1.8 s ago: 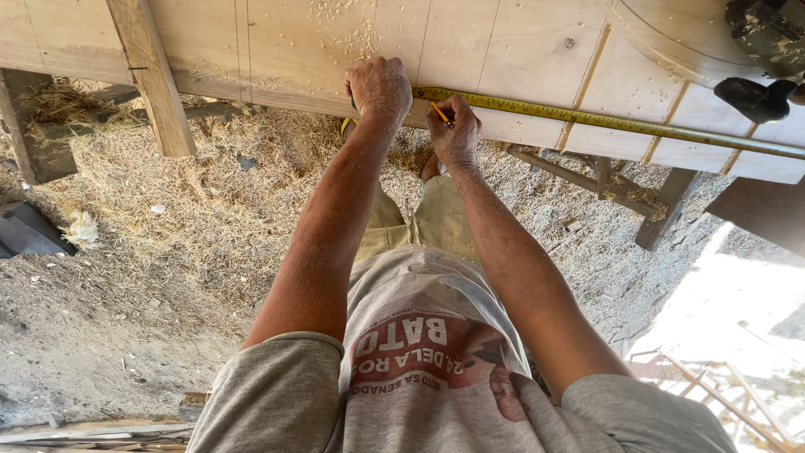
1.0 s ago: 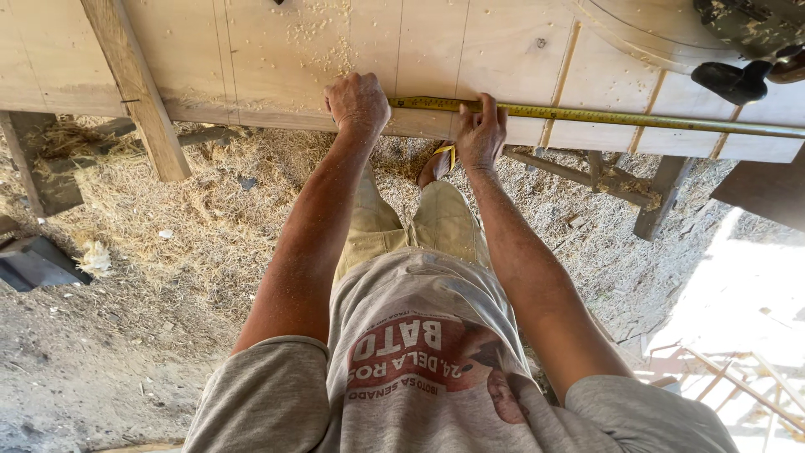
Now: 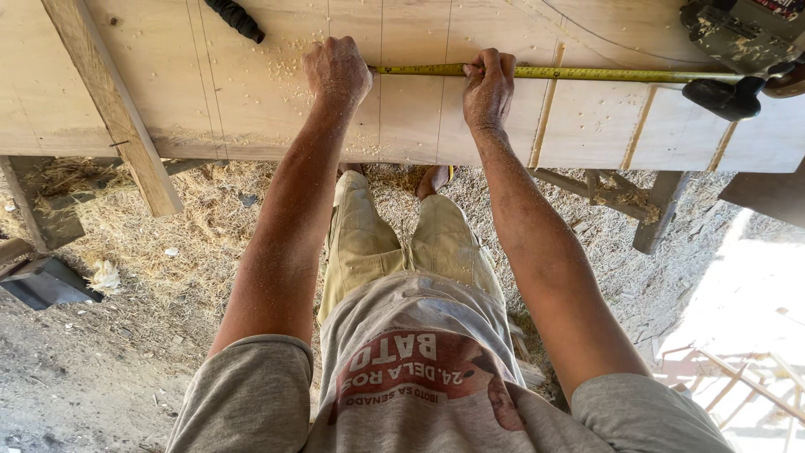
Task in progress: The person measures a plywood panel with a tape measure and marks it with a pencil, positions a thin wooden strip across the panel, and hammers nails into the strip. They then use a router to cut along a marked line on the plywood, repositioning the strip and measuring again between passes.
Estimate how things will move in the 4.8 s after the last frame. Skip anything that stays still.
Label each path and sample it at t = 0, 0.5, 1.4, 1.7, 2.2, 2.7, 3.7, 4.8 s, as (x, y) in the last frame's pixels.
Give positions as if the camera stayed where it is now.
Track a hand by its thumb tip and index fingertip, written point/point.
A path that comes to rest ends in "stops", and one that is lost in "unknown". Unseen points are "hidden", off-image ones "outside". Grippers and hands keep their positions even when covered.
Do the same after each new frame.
green and black tape measure with yellow blade: (372, 70) (369, 80) (369, 91) (368, 93) (368, 93) (381, 93) (403, 99) (402, 99)
yellow pencil: hidden hidden hidden hidden hidden (458, 109) (429, 123) (427, 122)
left hand: (369, 68)/(350, 63) (372, 80)/(340, 66) (366, 89)/(339, 75) (365, 91)/(338, 75) (363, 90)/(339, 77) (364, 81)/(356, 80) (386, 88)/(371, 91) (384, 88)/(368, 94)
right hand: (475, 59)/(474, 56) (462, 70)/(466, 70) (456, 84)/(461, 82) (456, 84)/(460, 81) (454, 85)/(460, 83) (478, 75)/(462, 89) (419, 109)/(428, 114) (418, 112)/(427, 116)

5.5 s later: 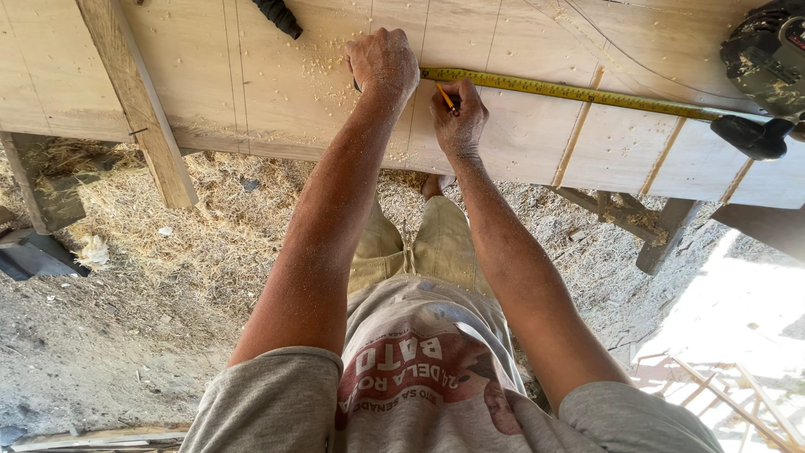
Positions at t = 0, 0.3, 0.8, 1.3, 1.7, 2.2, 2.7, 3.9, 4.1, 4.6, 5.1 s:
green and black tape measure with yellow blade: (420, 73) (419, 73) (408, 87) (413, 97) (391, 107) (326, 98) (234, 84) (199, 89) stops
yellow pencil: (447, 99) (447, 97) (449, 126) (451, 150) (421, 139) (381, 123) hidden (235, 51) stops
thin wooden strip: (132, 88) (132, 88) (132, 88) (132, 88) (132, 88) (132, 88) (131, 89) (420, 72) (424, 78) (423, 89) (428, 91)
black claw hammer: (277, 15) (277, 15) (277, 15) (277, 15) (277, 15) (277, 15) (277, 15) (530, 69) (545, 76) (539, 97) (539, 97)
left hand: (401, 60)/(386, 64) (400, 58)/(384, 63) (417, 83)/(384, 71) (424, 89)/(406, 62) (396, 92)/(384, 76) (335, 56)/(306, 43) (282, 33)/(234, 19) (428, 100)/(400, 78) (418, 93)/(392, 74) (425, 74)/(400, 26) (429, 76)/outside
right hand: (438, 85)/(446, 88) (437, 83)/(446, 88) (446, 127)/(436, 129) (444, 137)/(428, 140) (435, 136)/(428, 133) (405, 97)/(395, 76) (314, 33)/(309, 9) (501, 125)/(510, 124) (510, 120)/(533, 108) (393, 155)/(395, 148) (401, 148)/(405, 146)

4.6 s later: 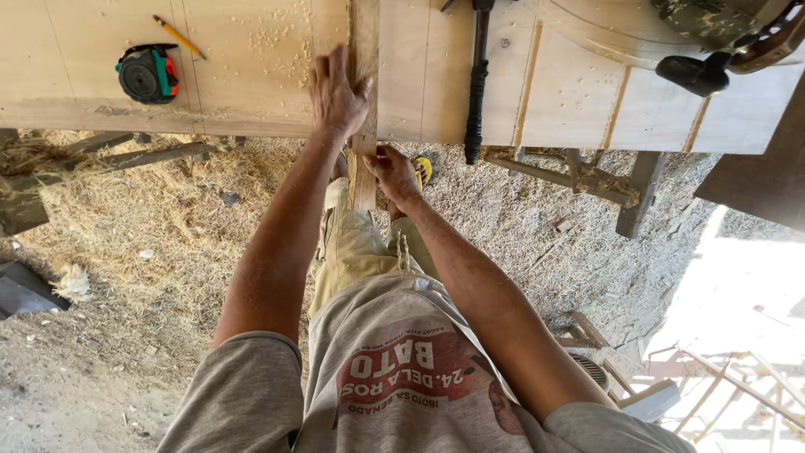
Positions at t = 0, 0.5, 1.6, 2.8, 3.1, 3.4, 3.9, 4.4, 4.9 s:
left hand: (382, 74)/(353, 30) (386, 76)/outside (389, 78)/(373, 6) (384, 81)/(369, 7) unknown

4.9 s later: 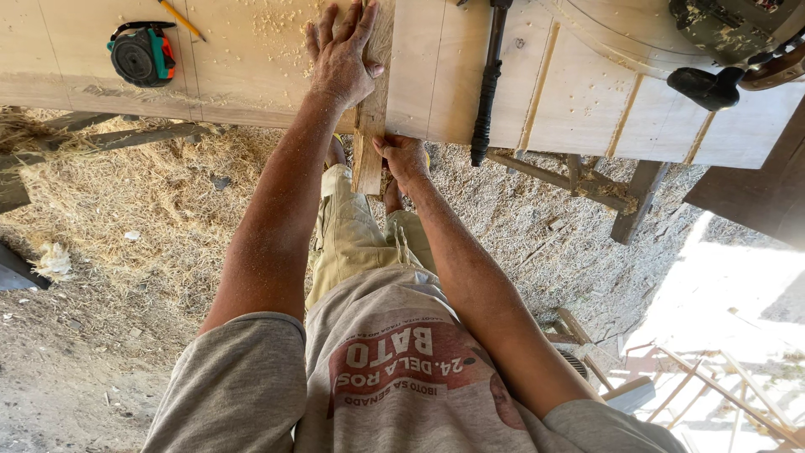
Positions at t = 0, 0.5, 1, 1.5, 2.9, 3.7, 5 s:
thin wooden strip: (379, 53) (380, 45) (376, 49) (371, 41) (376, 25) (373, 46) (372, 52)
black claw hammer: (491, 69) (491, 69) (492, 54) (496, 52) outside (461, 24) (440, 69)
left hand: (388, 65)/outside (389, 86)/outside (378, 90)/(380, 13) (374, 93)/outside (383, 64)/(386, 31) (380, 80)/outside (368, 107)/(346, 107)
right hand: (363, 129)/(365, 125) (365, 131)/(367, 130) (436, 97)/(459, 105) (485, 109)/(497, 103) outside/(452, 1) (469, 82)/(460, 113) (455, 118)/(448, 143)

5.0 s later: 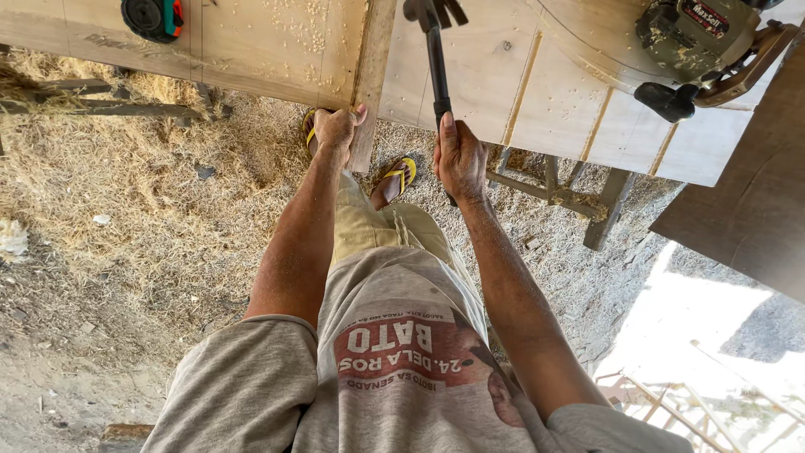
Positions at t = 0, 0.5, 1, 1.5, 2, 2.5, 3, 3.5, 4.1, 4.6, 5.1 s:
thin wooden strip: (375, 57) (374, 58) (378, 52) (379, 41) (381, 29) outside stops
black claw hammer: (438, 70) (402, 113) (395, 132) (391, 137) (430, 135) (294, 63) outside outside outside stops
left hand: (364, 110)/(342, 110) (366, 114)/(344, 109) (365, 107)/(349, 98) (360, 106)/(353, 101) (368, 107)/(337, 106) (365, 67)/(356, 71) (232, 10)/(221, 20) (188, 7)/outside (382, 24)/(374, 26) (518, 136)/(515, 136) (561, 105)/(549, 104)
right hand: (447, 119)/(438, 144) (431, 162)/(427, 182) (430, 168)/(429, 180) (421, 166)/(427, 175) (448, 161)/(451, 169) (365, 114)/(365, 97) (232, 63)/(229, 40) (198, 56)/(204, 50) (367, 72)/(370, 64) (517, 143)/(516, 137) (548, 117)/(548, 111)

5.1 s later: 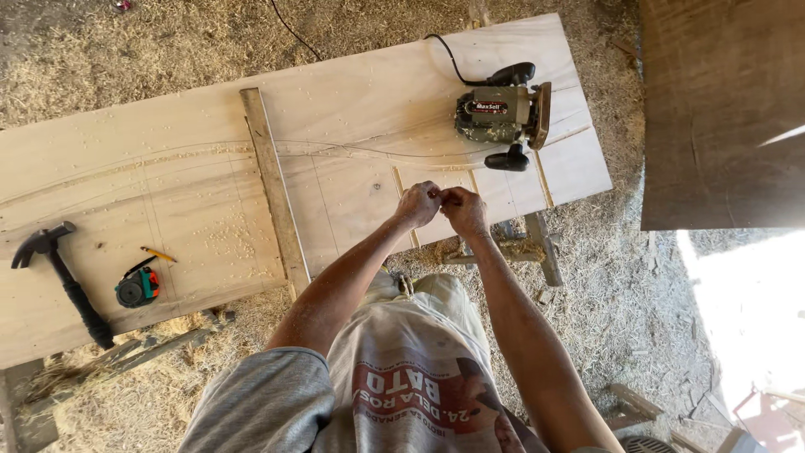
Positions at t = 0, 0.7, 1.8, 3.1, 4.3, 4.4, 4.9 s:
electric plunge router: (501, 116) (501, 116) (449, 141) (296, 151) (297, 144) stops
left hand: (444, 192)/(440, 195) (468, 186)/(470, 213) (422, 190)/(405, 195) (318, 201)/(297, 211) (322, 193)/(305, 205) stops
right hand: (443, 204)/(441, 200) (485, 130)/(488, 124) (471, 136)/(472, 132) (301, 121)/(289, 110) stops

